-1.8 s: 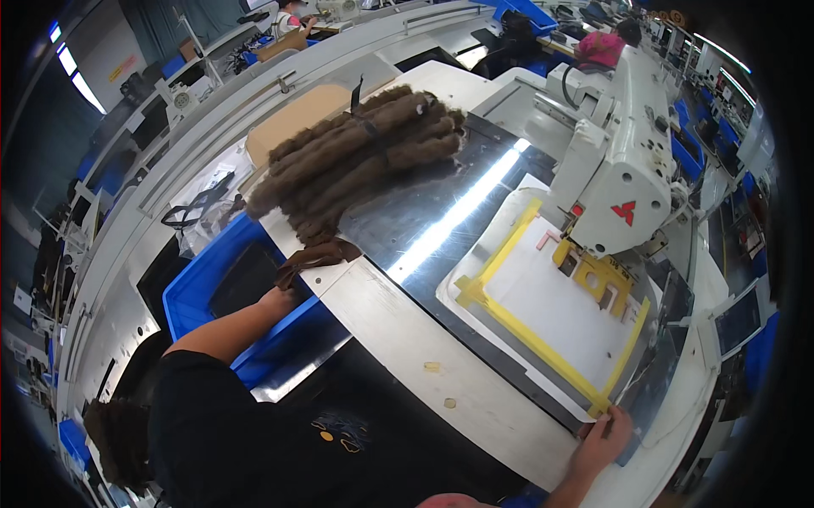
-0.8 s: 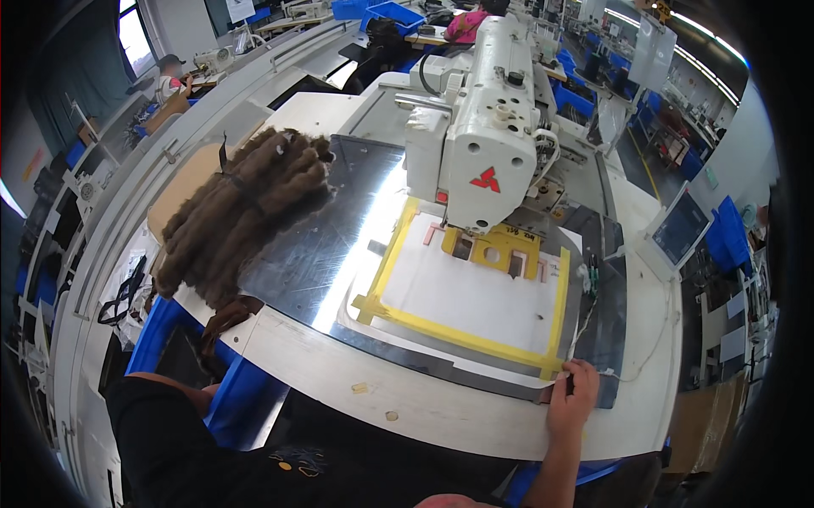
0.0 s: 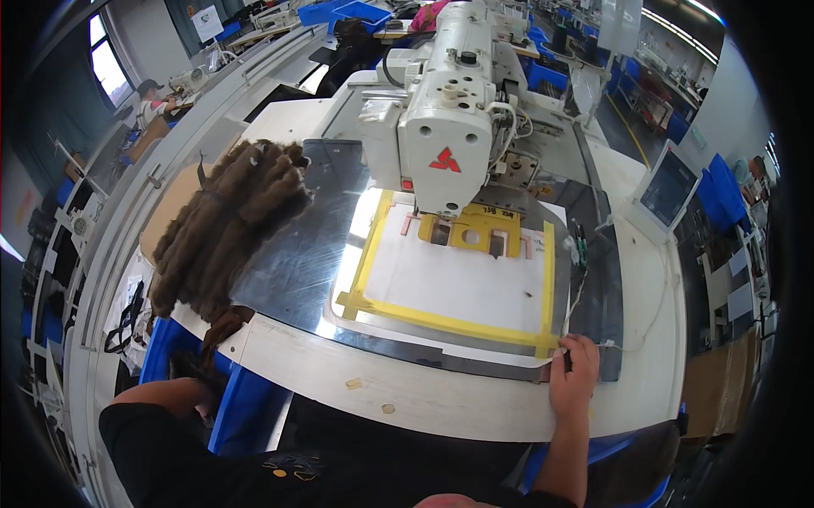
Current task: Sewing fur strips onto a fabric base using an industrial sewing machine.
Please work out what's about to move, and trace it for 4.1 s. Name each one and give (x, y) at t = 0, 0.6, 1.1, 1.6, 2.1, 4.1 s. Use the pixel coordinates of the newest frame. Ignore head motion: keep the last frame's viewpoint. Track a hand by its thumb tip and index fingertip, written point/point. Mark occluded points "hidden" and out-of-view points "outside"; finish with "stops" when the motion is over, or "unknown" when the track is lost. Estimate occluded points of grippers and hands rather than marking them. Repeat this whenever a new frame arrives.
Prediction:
brown fur panel with silver emblem and black strap: (201, 375) (175, 323) (395, 293) (473, 341) (443, 372) (458, 342)
left hand: (193, 384)/(197, 373) (155, 293)/(153, 300) (383, 242)/(404, 272) (382, 289)/(372, 236) (374, 336)/(402, 305) (410, 204)/(399, 201)
right hand: (562, 355)/(564, 345) (542, 357)/(547, 344) (410, 380)/(435, 327) (536, 388)/(559, 365) (527, 353)/(528, 332) (544, 224)/(546, 236)

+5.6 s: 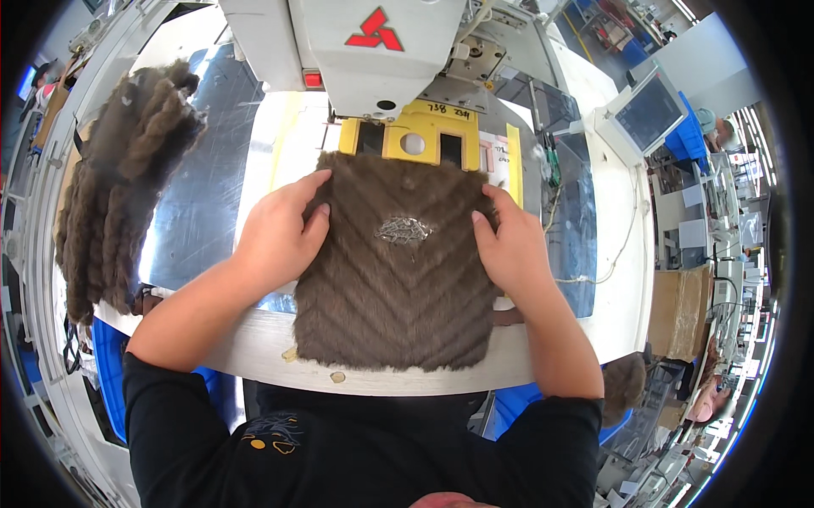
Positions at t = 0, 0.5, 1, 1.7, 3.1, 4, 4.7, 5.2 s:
brown fur panel with silver emblem and black strap: (398, 264) (397, 238) (390, 255) (406, 258) (402, 248) (406, 227) (392, 224) (393, 238)
long brown fur strip: hidden hidden hidden hidden hidden (112, 189) (81, 80) hidden
left hand: (319, 209)/(322, 180) (323, 167)/(324, 135) (321, 170)/(323, 138) (336, 176)/(327, 154) (326, 161)/(334, 138) (193, 116)/(182, 116) (82, 22)/(74, 38) unknown
right hand: (480, 216)/(488, 192) (479, 180)/(482, 166) (475, 190)/(484, 159) (491, 192)/(488, 164) (488, 180)/(488, 159) (488, 176)/(487, 147) (478, 172)/(479, 143) (450, 228)/(460, 151)

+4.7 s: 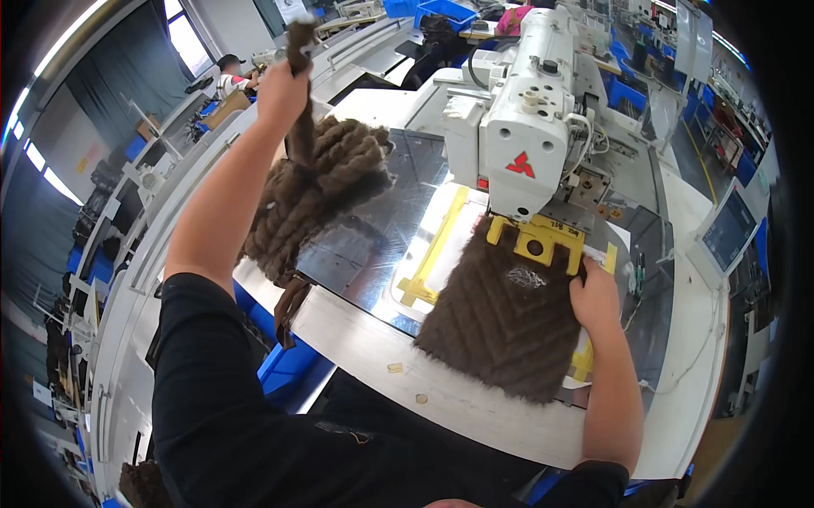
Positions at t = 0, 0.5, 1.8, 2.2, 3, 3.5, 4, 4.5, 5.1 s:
long brown fur strip: (301, 108) (333, 119) (535, 305) (539, 306) (550, 321) (548, 316) (543, 310) (533, 329) (507, 317)
left hand: (309, 64)/(298, 71) (301, 50)/(324, 49) (481, 320)/(500, 274) (494, 311)/(509, 271) (502, 327)/(519, 294) (508, 312)/(509, 298) (528, 259)/(519, 267) (530, 261)/(526, 271) (486, 270)/(500, 251)
right hand: (580, 279)/(586, 256) (543, 299)/(562, 251) (528, 328)/(532, 300) (545, 327)/(544, 311) (522, 327)/(535, 318) (515, 324)/(529, 312) (552, 290)/(556, 285) (525, 289)/(519, 276) (516, 259)/(516, 249)

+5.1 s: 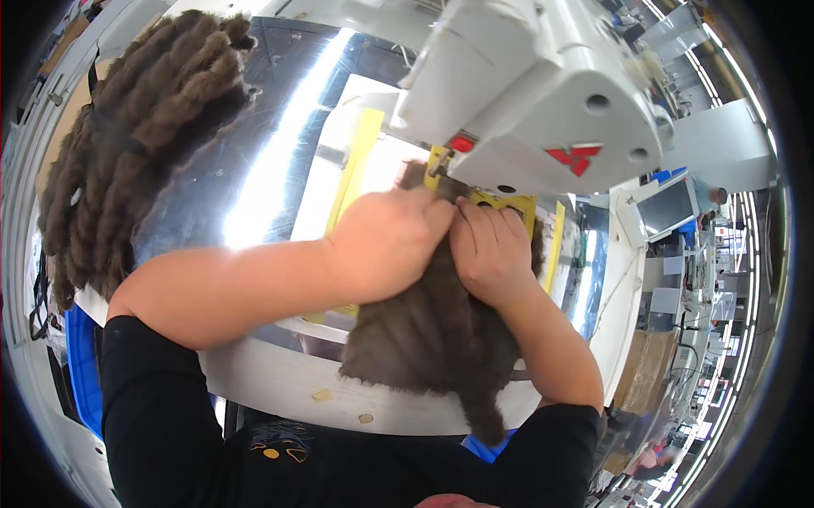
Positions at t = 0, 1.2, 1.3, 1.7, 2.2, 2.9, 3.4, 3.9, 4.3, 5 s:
left hand: (417, 241)/(437, 215) (417, 240)/(436, 211) (416, 236)/(438, 207) (410, 232)/(434, 210) (412, 232)/(425, 217) (417, 224)/(433, 203) (421, 220)/(432, 201) (423, 225)/(430, 207) (421, 228)/(430, 210) (429, 263)/(457, 233)
right hand: (458, 225)/(461, 212) (460, 235)/(455, 219) (465, 235)/(456, 214) (469, 235)/(461, 200) (466, 241)/(462, 207) (461, 243)/(454, 213) (463, 232)/(457, 213) (466, 234)/(459, 208) (470, 231)/(461, 209) (494, 230)/(472, 206)

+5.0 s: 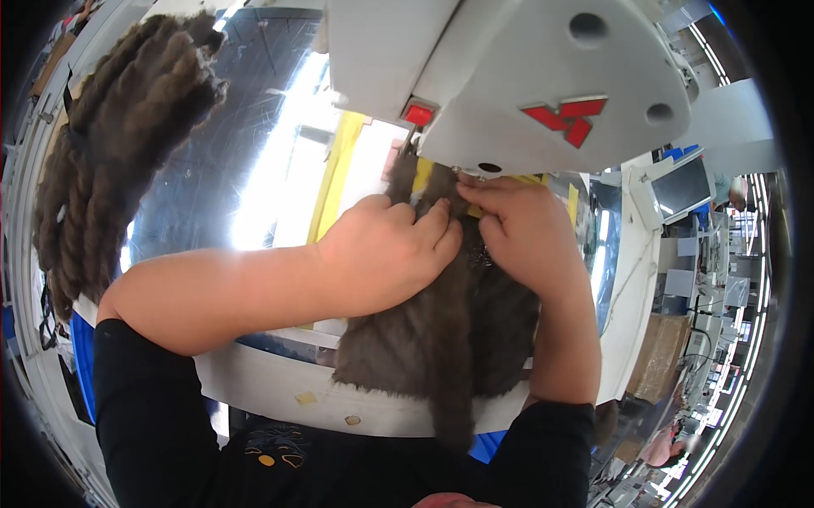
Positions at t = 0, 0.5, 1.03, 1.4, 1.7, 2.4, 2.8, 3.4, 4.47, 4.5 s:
long brown fur strip: (448, 307) (450, 306) (451, 306) (449, 300) (434, 299) (413, 304) (407, 305) (410, 317) (395, 323) (394, 325)
left hand: (417, 257)/(447, 222) (418, 257)/(445, 220) (419, 235)/(442, 202) (419, 219)/(443, 186) (408, 214)/(427, 180) (380, 205)/(414, 174) (364, 200)/(411, 171) (364, 215)/(409, 185) (352, 239)/(405, 189) (355, 242)/(410, 191)
right hand: (491, 217)/(465, 191) (483, 215)/(466, 193) (489, 197)/(473, 184) (491, 190)/(487, 187) (486, 180)/(486, 177) (455, 214)/(437, 187) (449, 214)/(435, 194) (454, 230)/(439, 213) (450, 229)/(429, 221) (449, 230)/(429, 221)

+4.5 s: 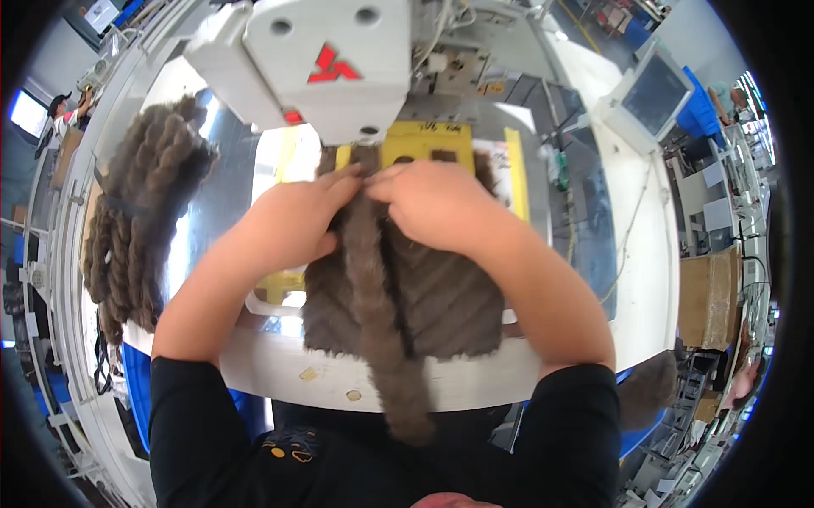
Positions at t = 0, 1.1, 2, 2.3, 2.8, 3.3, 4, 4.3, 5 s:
long brown fur strip: (373, 297) (248, 329) (281, 336) (296, 328) (315, 289) (335, 273) (324, 263) (323, 257) (355, 273)
left hand: (323, 233)/(356, 181) (266, 376)/(244, 358) (294, 445)/(293, 441) (314, 457)/(304, 425) (388, 359)/(369, 321) (413, 327)/(378, 293) (379, 299)/(366, 284) (391, 294)/(361, 278) (364, 219)/(403, 201)
right hand: (398, 203)/(382, 202) (340, 266)/(334, 253) (287, 397)/(318, 417) (329, 411)/(364, 398) (423, 337)/(458, 314) (444, 303)/(458, 278) (385, 309)/(404, 272) (398, 276)/(410, 247) (400, 174)/(406, 165)

